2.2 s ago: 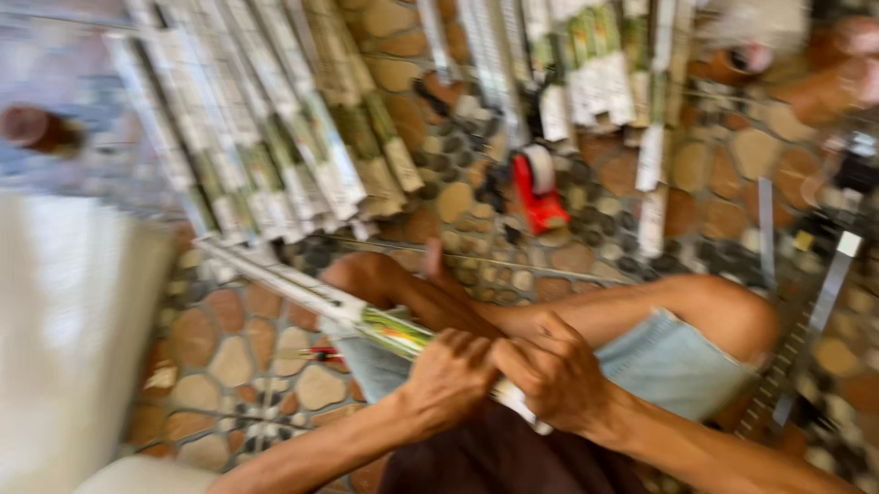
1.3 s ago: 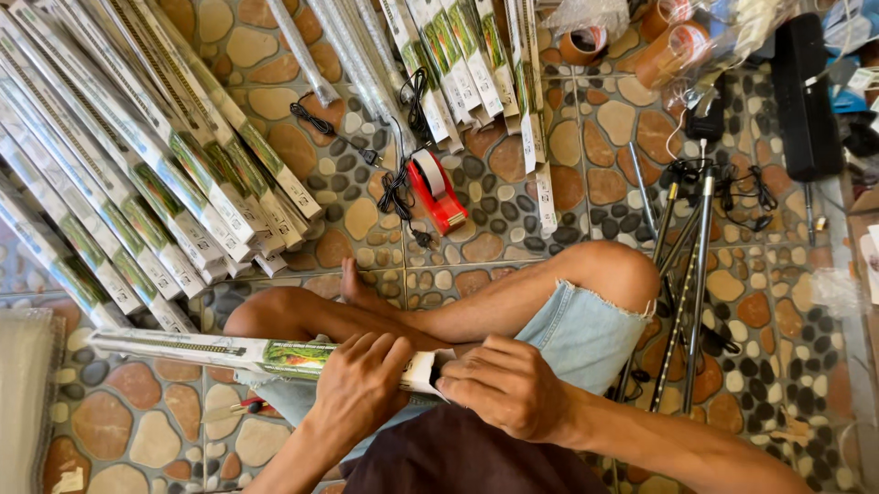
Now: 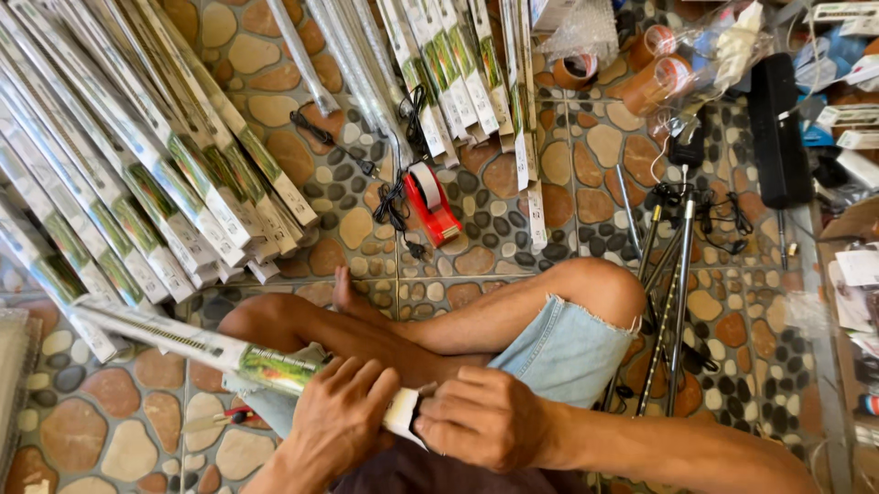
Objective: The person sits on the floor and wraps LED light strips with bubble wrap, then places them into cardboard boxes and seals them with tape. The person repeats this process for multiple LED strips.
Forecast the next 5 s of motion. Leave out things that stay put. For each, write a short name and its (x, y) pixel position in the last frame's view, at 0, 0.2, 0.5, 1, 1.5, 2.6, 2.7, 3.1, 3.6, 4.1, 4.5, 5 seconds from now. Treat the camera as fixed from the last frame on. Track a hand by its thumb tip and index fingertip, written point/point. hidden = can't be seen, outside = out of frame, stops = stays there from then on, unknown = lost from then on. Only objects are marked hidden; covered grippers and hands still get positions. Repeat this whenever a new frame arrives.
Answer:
long white and green lamp box: (254, 364) (238, 369) (249, 369) (235, 372) (218, 381) (237, 363) (236, 365) (235, 365) (226, 384) (38, 208) (65, 198) (47, 197)
long white and green lamp box: (516, 80) (516, 80) (516, 80) (516, 80) (516, 80) (516, 80) (516, 80) (516, 80) (516, 80) (516, 80) (509, 59) (252, 114)
left hand: (388, 420)/(382, 397) (392, 423)/(384, 400) (395, 410)/(385, 401) (401, 420)/(352, 397) (399, 412)/(358, 402) (416, 419)/(386, 376) (415, 426)/(383, 378) (426, 445)/(387, 379) (446, 445)/(413, 421) (187, 266)/(175, 268) (164, 265)/(135, 250) (373, 259)/(406, 218)
right hand: (420, 424)/(431, 425) (420, 426)/(437, 436) (409, 426)/(432, 441) (416, 392)/(421, 369) (400, 417)/(408, 403) (406, 404)/(412, 386) (407, 402)/(406, 386) (404, 400)/(403, 390) (432, 424)/(423, 389) (483, 275)/(485, 274) (504, 163)/(526, 162) (390, 282)/(410, 249)

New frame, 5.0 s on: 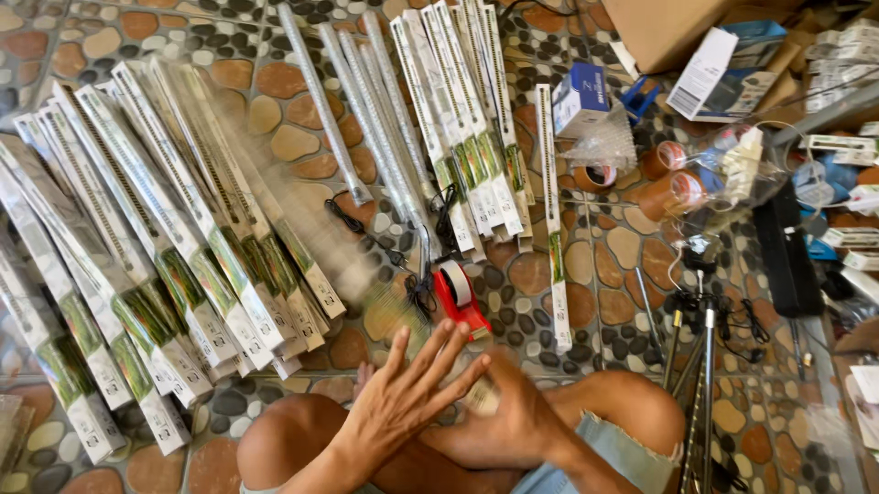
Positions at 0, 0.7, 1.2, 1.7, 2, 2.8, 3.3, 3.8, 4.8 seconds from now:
long white and green lamp box: (350, 268) (222, 454) outside outside outside outside outside outside outside
bubble-wrapped LED tube with cord: (380, 130) (378, 129) (632, 242) (514, 416) (481, 411) (536, 463) outside (345, 452) outside
left hand: (429, 388)/(475, 358) (338, 458)/(332, 418) (344, 452)/(348, 410) (319, 419)/(286, 391) (278, 421)/(229, 393) outside/(406, 470) outside/(427, 490) (337, 483)/(313, 444) outside/(382, 481)
right hand: (444, 413)/(461, 372) (420, 211)/(438, 183) (709, 404)/(733, 363) (671, 490)/(657, 453) (647, 465)/(630, 441) (725, 432)/(731, 438) outside outside/(589, 462) outside/(606, 474)

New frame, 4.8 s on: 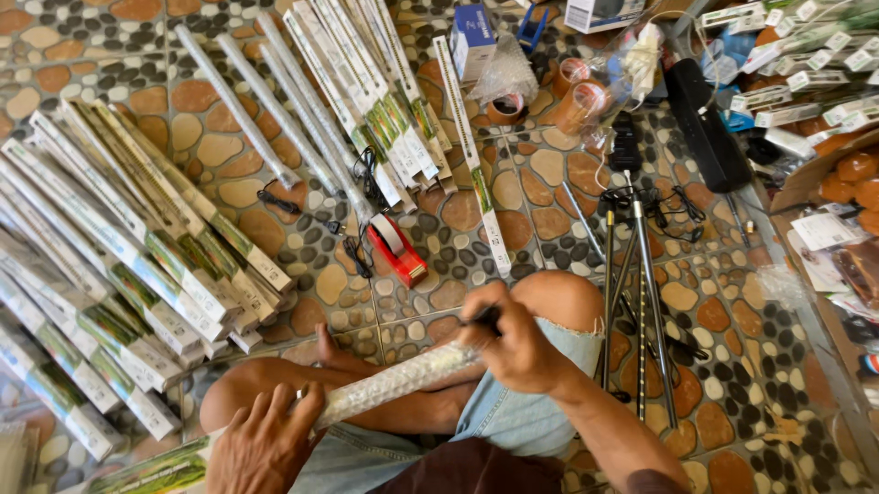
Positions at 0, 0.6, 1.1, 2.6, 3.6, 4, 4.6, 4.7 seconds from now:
long white and green lamp box: (144, 473) outside (170, 478) (146, 418) (215, 463) (247, 433) (239, 428) (233, 432)
bubble-wrapped LED tube with cord: (350, 398) (372, 403) hidden (406, 370) hidden hidden hidden hidden
left hand: (323, 421)/(314, 389) (372, 443)/(353, 362) (357, 417)/(352, 399) (358, 365)/(353, 365) (404, 434)/(401, 434) (413, 415)/(412, 401) (404, 413)/(392, 398) (399, 420)/(388, 404)
right hand: (463, 348)/(461, 315) (398, 351)/(404, 372) (381, 374)/(412, 380) (420, 397)/(398, 343) (417, 424)/(406, 421) (426, 401)/(424, 378) (408, 399)/(412, 401) (394, 397)/(405, 402)

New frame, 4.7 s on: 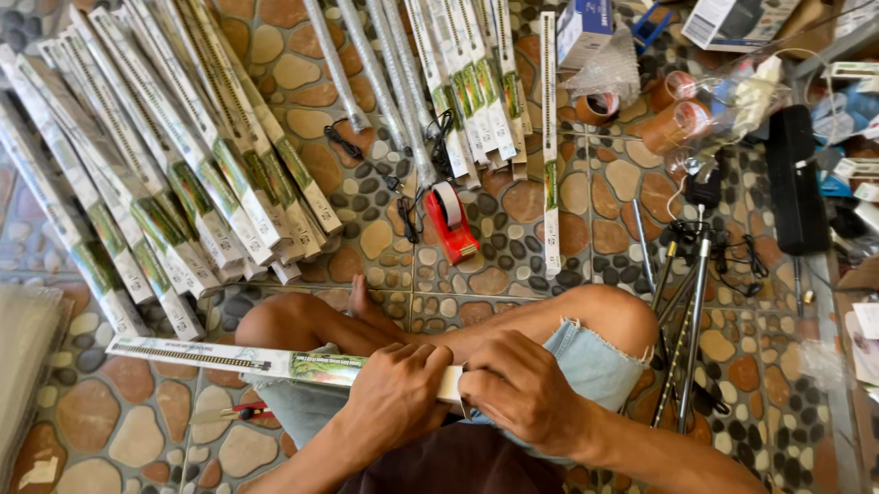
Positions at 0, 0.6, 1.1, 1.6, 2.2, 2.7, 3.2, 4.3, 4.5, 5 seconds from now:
long white and green lamp box: (291, 365) (290, 361) (291, 359) (297, 362) (289, 365) (136, 240) (134, 166) stops
long white and green lamp box: (551, 144) (551, 144) (551, 144) (551, 144) (551, 144) (551, 144) (548, 129) (340, 333) (272, 328) (209, 326)
bubble-wrapped LED tube with cord: (401, 89) (401, 89) (401, 89) (401, 89) (401, 89) (401, 89) (401, 89) (390, 62) (391, 72) (524, 123)
left hand: (439, 395)/(434, 378) (439, 409)/(448, 362) (455, 407)/(422, 382) (469, 457)/(426, 391) (467, 469)/(436, 398) (367, 302)/(363, 288) (219, 262)/(197, 238) (340, 329)/(341, 327) (341, 329)/(340, 300) (329, 302)/(352, 284)
right hand: (460, 378)/(473, 387) (450, 378)/(450, 365) (449, 445)/(452, 385) (457, 424)/(457, 393) (452, 423)/(458, 401) (468, 301)/(472, 300) (541, 240)/(553, 238) (424, 146)/(421, 156) (407, 156)/(423, 157) (544, 263)/(543, 214)

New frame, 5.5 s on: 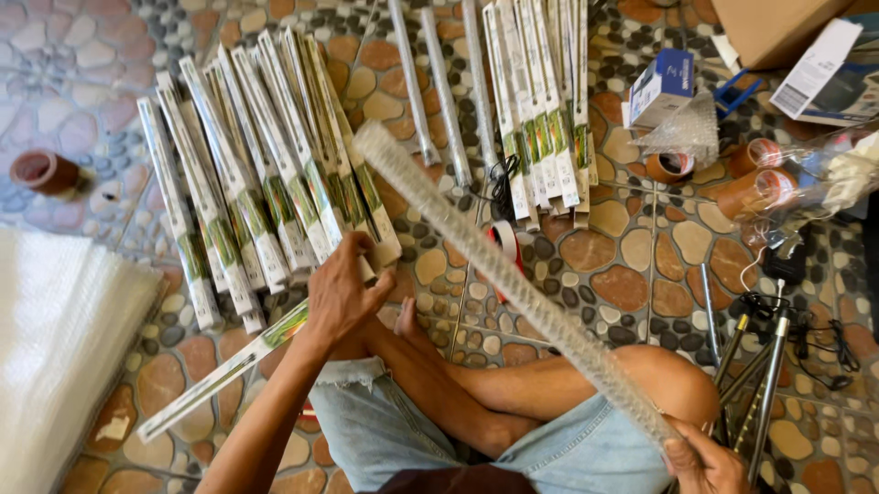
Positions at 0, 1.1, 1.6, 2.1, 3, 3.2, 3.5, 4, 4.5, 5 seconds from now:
long white and green lamp box: (264, 343) (310, 387) (315, 381) (267, 376) (280, 425) (287, 415) (294, 420) (320, 399) (321, 358) (347, 347)
bubble-wrapped LED tube with cord: (522, 288) (485, 389) (441, 350) (407, 335) (473, 405) (474, 404) (481, 405) (492, 408) (502, 409) (508, 428)
left hand: (388, 269)/(367, 252) (418, 391)/(460, 370) (424, 371)/(413, 335) (367, 362)/(363, 328) (436, 426)/(434, 400) (442, 424)/(442, 395) (427, 419)/(468, 355) (447, 413)/(446, 394) (438, 380)/(440, 382) (473, 387)/(469, 393)
right hand: (673, 438)/(656, 421) (656, 395)/(654, 397) (524, 402)/(530, 390) (614, 383)/(592, 388) (505, 372)/(503, 377) (492, 380)/(493, 376) (508, 364)/(518, 386) (500, 367)/(510, 396) (499, 431)/(507, 375) (500, 432)/(514, 416)

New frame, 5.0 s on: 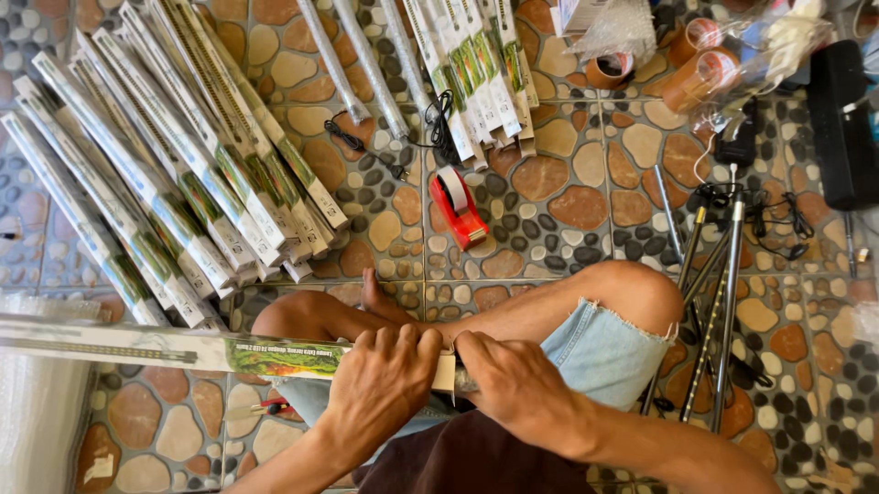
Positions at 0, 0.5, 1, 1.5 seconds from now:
long white and green lamp box: (231, 353) (245, 342) (252, 382) (288, 371)
bubble-wrapped LED tube with cord: (464, 380) (472, 397) hidden hidden
left hand: (423, 347)/(421, 354) (425, 363)/(424, 372) (431, 386)/(428, 390) (423, 376)/(428, 369)
right hand: (461, 384)/(472, 366) (472, 393)/(475, 387) (460, 387)/(470, 389) (473, 382)/(475, 352)

